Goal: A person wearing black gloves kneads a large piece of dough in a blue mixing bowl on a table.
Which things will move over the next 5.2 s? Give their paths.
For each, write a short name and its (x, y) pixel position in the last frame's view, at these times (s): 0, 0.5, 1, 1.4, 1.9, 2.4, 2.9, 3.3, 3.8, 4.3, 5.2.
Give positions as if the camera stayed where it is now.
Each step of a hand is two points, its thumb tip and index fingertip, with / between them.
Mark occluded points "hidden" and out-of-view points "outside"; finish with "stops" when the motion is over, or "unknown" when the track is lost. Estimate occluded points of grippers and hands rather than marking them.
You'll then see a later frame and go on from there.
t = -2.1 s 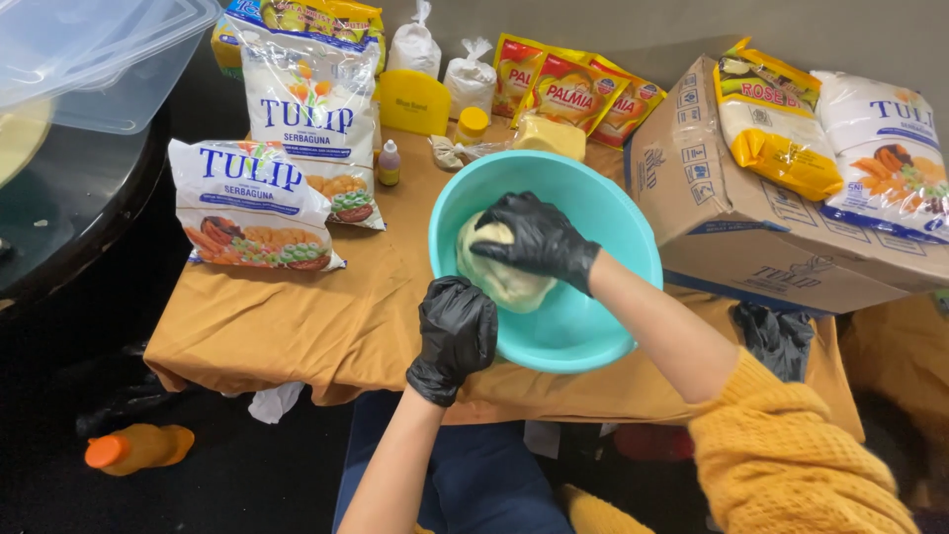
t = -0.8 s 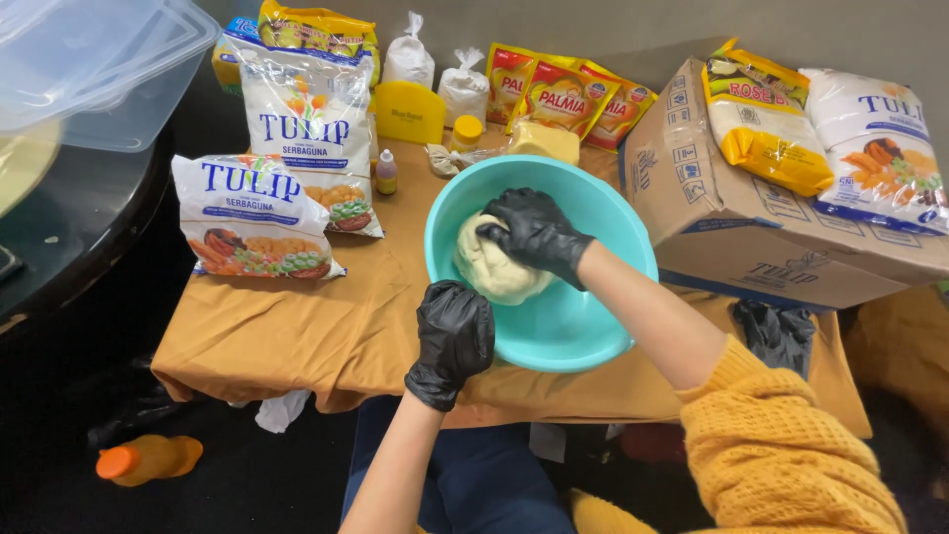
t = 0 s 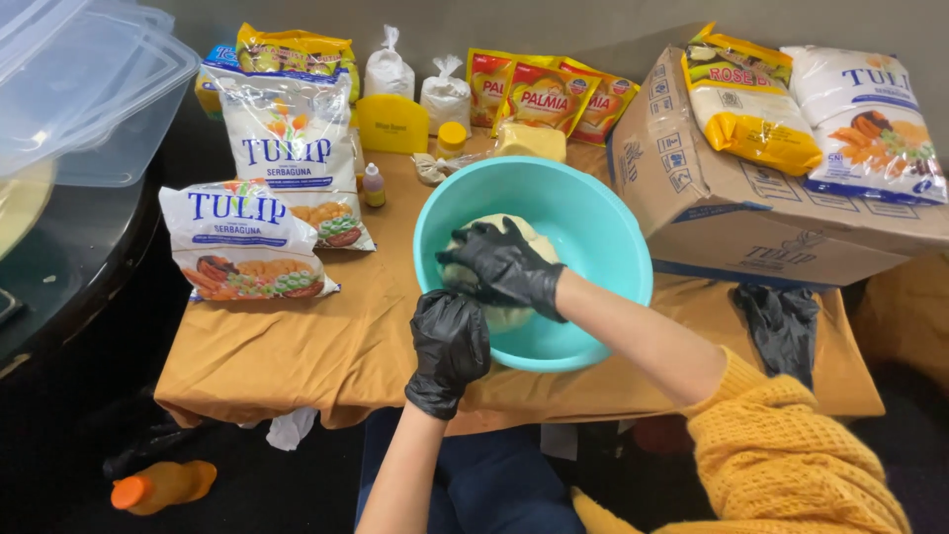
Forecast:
pale dough ball: (501, 271) (506, 259) (513, 273) (508, 272) (502, 268) (499, 268) (507, 287) (510, 285) (518, 282) (539, 283) (510, 282)
left hand: (487, 325)/(480, 324) (485, 322)/(479, 319) (484, 322)/(477, 316) (481, 320)/(475, 312) (482, 319)/(475, 307) (484, 316)/(477, 302) (487, 320)/(481, 301) (488, 319)/(480, 305) (528, 230)/(478, 225) (569, 246)/(530, 255) (535, 319)/(521, 252)
right hand: (457, 280)/(446, 259) (472, 245)/(472, 225) (498, 282)/(507, 255) (492, 331)/(464, 293) (462, 291)/(457, 254) (461, 289)/(457, 220) (461, 278)/(463, 245) (464, 287)/(465, 253) (525, 289)/(561, 243) (538, 314)/(575, 233) (538, 328)/(529, 243)

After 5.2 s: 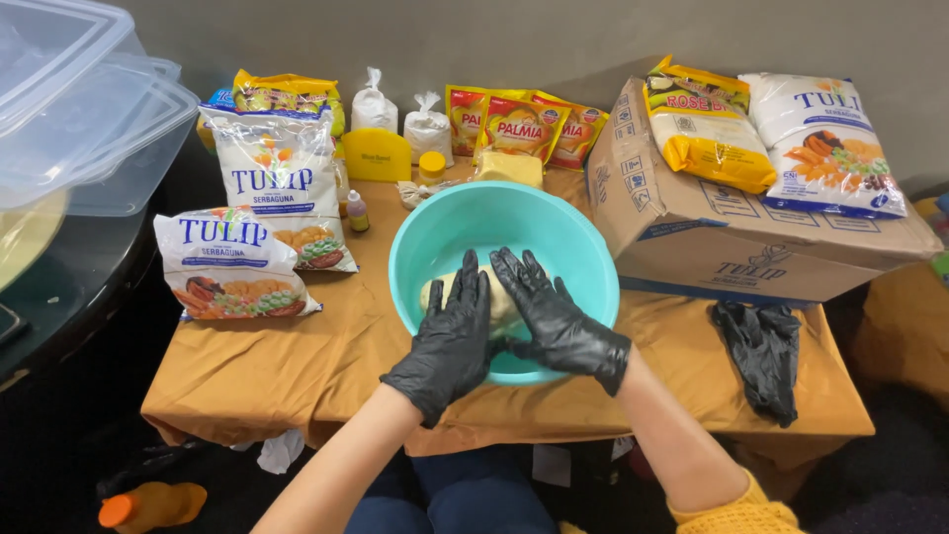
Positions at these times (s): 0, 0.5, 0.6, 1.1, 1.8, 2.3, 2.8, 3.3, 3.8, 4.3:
pale dough ball: (474, 300) (479, 286) (483, 298) (479, 290) (487, 293) (487, 296) (506, 265) (495, 295) (488, 293) (484, 294)
left hand: (501, 335)/(485, 271) (487, 321)/(469, 239) (487, 353)/(475, 260) (469, 324)/(470, 248) (517, 284)/(444, 261) (509, 268)/(468, 288) (517, 280)/(509, 253) (498, 332)/(507, 267) (488, 317)/(506, 239) (487, 333)/(491, 239)
right hand: (501, 342)/(490, 262) (496, 319)/(470, 225) (503, 342)/(473, 247) (487, 340)/(473, 240) (508, 239)/(532, 231) (500, 243)/(533, 255) (525, 222)/(528, 226) (489, 341)/(501, 294) (492, 348)/(489, 246) (493, 334)/(472, 237)

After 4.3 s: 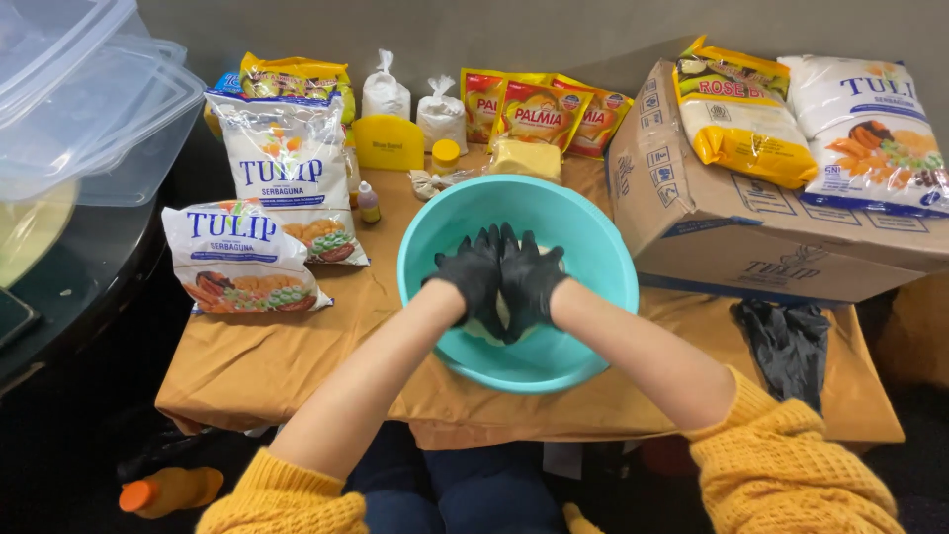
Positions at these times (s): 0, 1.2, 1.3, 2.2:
left hand: (502, 334)/(508, 236) (499, 329)/(502, 248) (501, 340)/(497, 241) (535, 277)/(479, 275)
right hand: (508, 336)/(488, 234) (520, 355)/(493, 255) (518, 347)/(489, 250) (500, 254)/(537, 246)

